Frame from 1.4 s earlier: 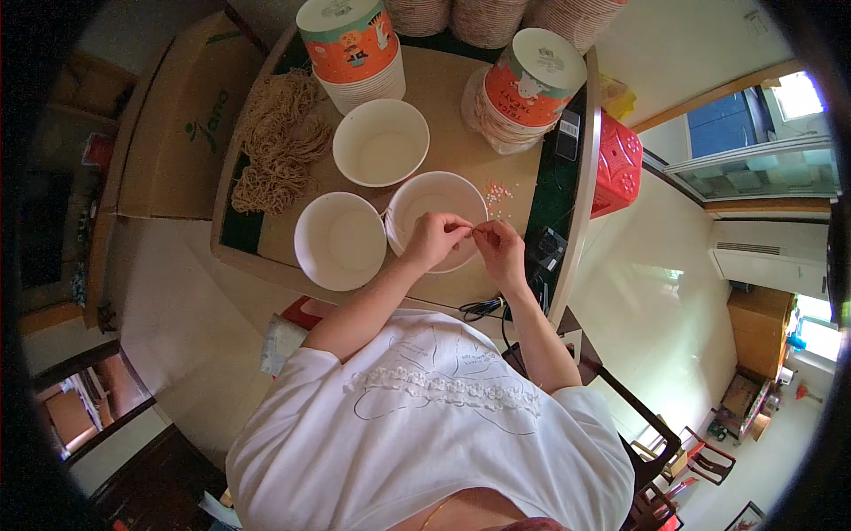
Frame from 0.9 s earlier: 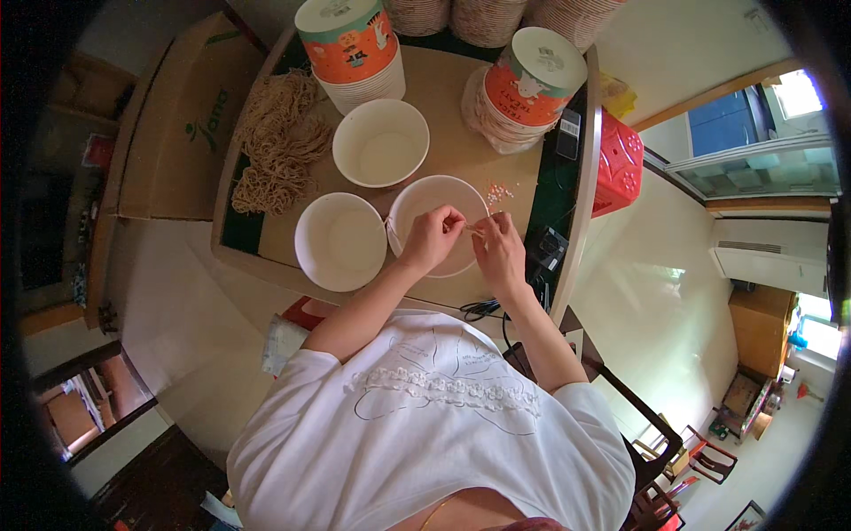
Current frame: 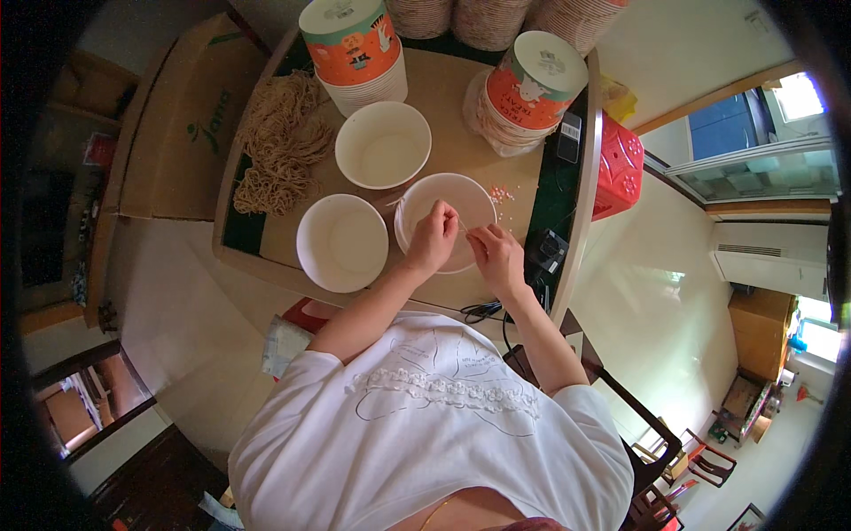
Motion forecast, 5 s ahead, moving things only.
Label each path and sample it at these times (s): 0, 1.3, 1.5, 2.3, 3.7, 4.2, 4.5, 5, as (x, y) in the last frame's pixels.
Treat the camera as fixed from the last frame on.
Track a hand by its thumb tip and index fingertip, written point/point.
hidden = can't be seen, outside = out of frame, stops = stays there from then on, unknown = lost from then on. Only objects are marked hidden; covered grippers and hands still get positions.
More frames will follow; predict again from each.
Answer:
orange and white paper bucket: (445, 220) (445, 259) (447, 247) (539, 59) (539, 58) (533, 76) stops
orange and white paper bucket: (342, 243) (342, 243) (342, 243) (342, 243) (342, 243) (346, 250) (417, 233) (418, 238)
piece of tan twine: (463, 226) (491, 261) hidden hidden hidden hidden hidden hidden
left hand: (455, 218)/(451, 216) (482, 265)/(479, 268) (505, 272)/(502, 273) (649, 170)/(649, 170) (536, 149)/(549, 138) (318, 245)/(308, 231) (374, 224)/(369, 222) (314, 190)/(316, 193)
right hand: (475, 240)/(475, 237) (502, 263)/(506, 244) (495, 256)/(498, 231) (618, 83)/(613, 63) (573, 50)/(569, 34) (568, 101)/(560, 83) (467, 210)/(467, 179) (487, 228)/(493, 194)

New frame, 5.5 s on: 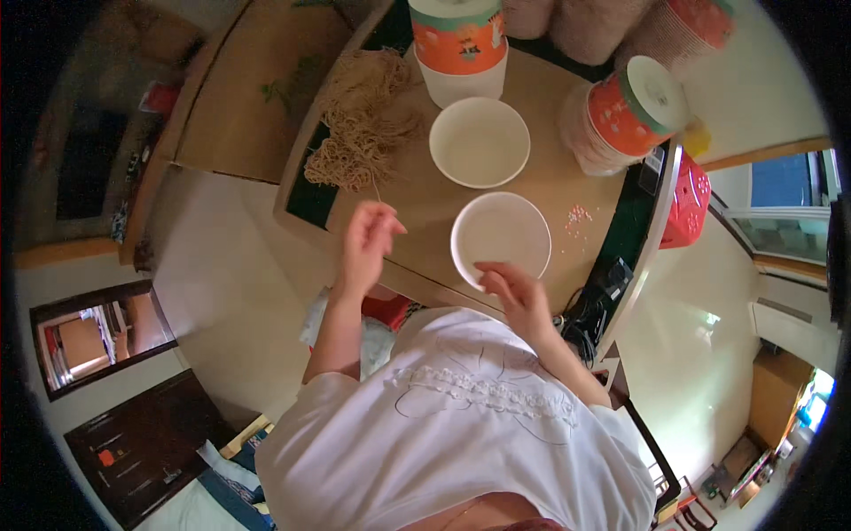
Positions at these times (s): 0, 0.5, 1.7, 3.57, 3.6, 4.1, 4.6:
orange and white paper bucket: (501, 242) (501, 242) (480, 262) stops
piece of tan twine: (376, 191) (513, 309) hidden (524, 266) (525, 265) (534, 253) (534, 258)
left hand: (394, 220)/(395, 219) (482, 329)/(480, 326) (456, 302)/(465, 294) (521, 269)/(517, 273) (521, 269)/(517, 272) (511, 250)/(510, 242) (515, 248)/(511, 242)
right hand: (492, 277)/(480, 266) (552, 267)/(540, 270) (605, 271)/(591, 268) (533, 271)/(530, 267) (532, 269)/(530, 266) (531, 236)/(529, 233) (526, 237)/(524, 234)

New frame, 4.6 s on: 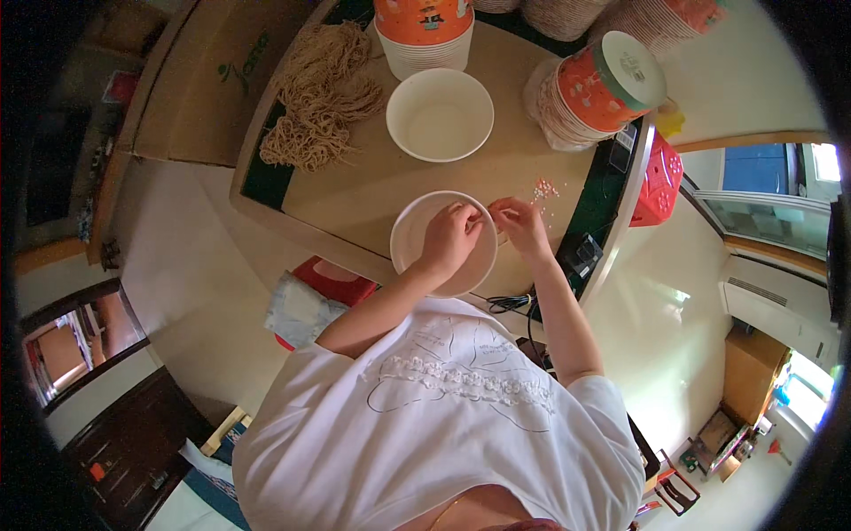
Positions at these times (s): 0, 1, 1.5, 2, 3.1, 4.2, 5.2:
orange and white paper bucket: (443, 243) (443, 240) (439, 253) (439, 215) (437, 213) (424, 214) (424, 214)
piece of tan twine: (500, 235) (477, 222) (463, 224) (450, 227) (464, 227) stops
left hand: (481, 224)/(476, 218) (468, 216)/(470, 218) (473, 235)/(470, 231) (422, 222)/(423, 215) (468, 253)/(470, 246) (458, 214)/(461, 218) (458, 220)/(459, 222)
right hand: (492, 214)/(489, 210) (480, 251)/(480, 242) (482, 238)/(485, 236) (481, 238)/(480, 236) (475, 233)/(473, 230) (473, 232)/(474, 218) (469, 229)/(469, 225)

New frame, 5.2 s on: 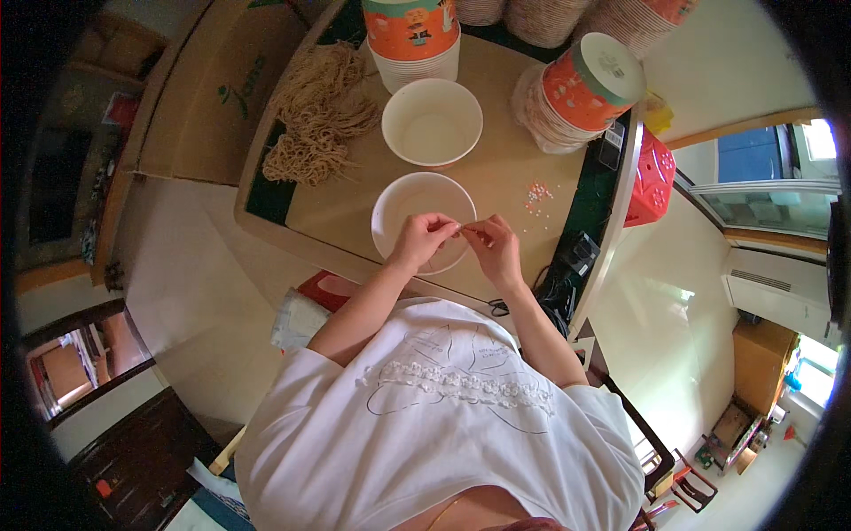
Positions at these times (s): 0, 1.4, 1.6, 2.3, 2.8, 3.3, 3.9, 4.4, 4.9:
piece of tan twine: (460, 228) (461, 228) (461, 227) (455, 227) (457, 231) (455, 232) (458, 226) (454, 227) (459, 250)
left hand: (456, 226)/(457, 228) (454, 226)/(459, 225) (453, 227)/(460, 226) (441, 221)/(441, 220) (450, 230)/(450, 227) (443, 230)/(443, 229) (451, 228)/(451, 224) (451, 221)/(445, 220) (448, 253)/(442, 255)
right hand: (467, 234)/(466, 230) (468, 233)/(468, 229) (468, 234)/(468, 230) (465, 238)/(468, 234) (463, 237)/(466, 235) (465, 235)/(469, 234) (462, 235)/(465, 234) (462, 239)/(463, 237) (469, 253)/(472, 249)

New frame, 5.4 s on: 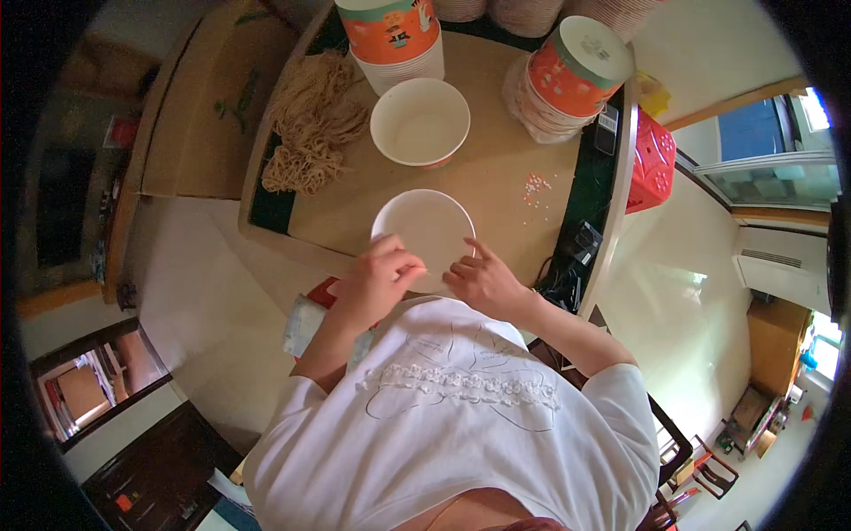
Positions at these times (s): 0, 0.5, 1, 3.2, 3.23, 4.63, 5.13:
orange and white paper bucket: (423, 240) (456, 242) (440, 242) (439, 242) (439, 242) (413, 238) (415, 237)
piece of tan twine: (436, 275) (411, 256) hidden (496, 226) (498, 226) (458, 233) (452, 233)
left hand: (417, 268)/(413, 265) (407, 236)/(410, 237) (436, 268)/(431, 264) (494, 225)/(490, 241) (493, 223)/(490, 240) (451, 254)/(449, 238) (441, 254)/(442, 233)
right hand: (456, 286)/(453, 279) (422, 283)/(421, 277) (444, 254)/(430, 256) (503, 234)/(503, 232) (502, 233)/(502, 231) (462, 239)/(465, 230) (460, 236)/(459, 233)

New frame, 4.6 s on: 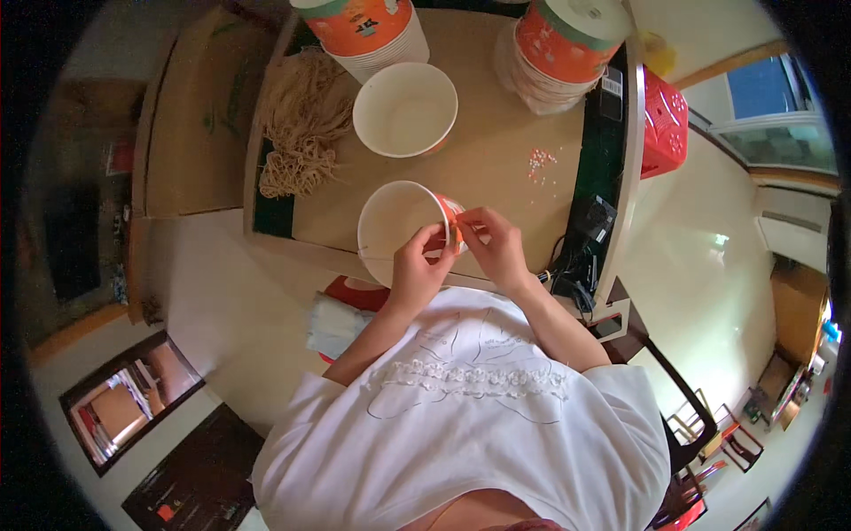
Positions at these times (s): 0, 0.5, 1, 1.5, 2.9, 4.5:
orange and white paper bucket: (410, 234) (412, 232) (414, 231) (413, 231) (415, 230) (473, 235)
piece of tan twine: (457, 223) (451, 223) (453, 216) (444, 221) (448, 222) (491, 235)
left hand: (452, 245)/(449, 229) (442, 247)/(441, 224) (440, 245)/(437, 222) (440, 246)/(438, 223) (439, 235)/(443, 222) (488, 238)/(488, 230)
right hand: (463, 228)/(464, 219) (460, 226)/(459, 223) (458, 215)/(459, 216) (449, 225)/(450, 223) (455, 229)/(455, 222) (500, 240)/(502, 237)

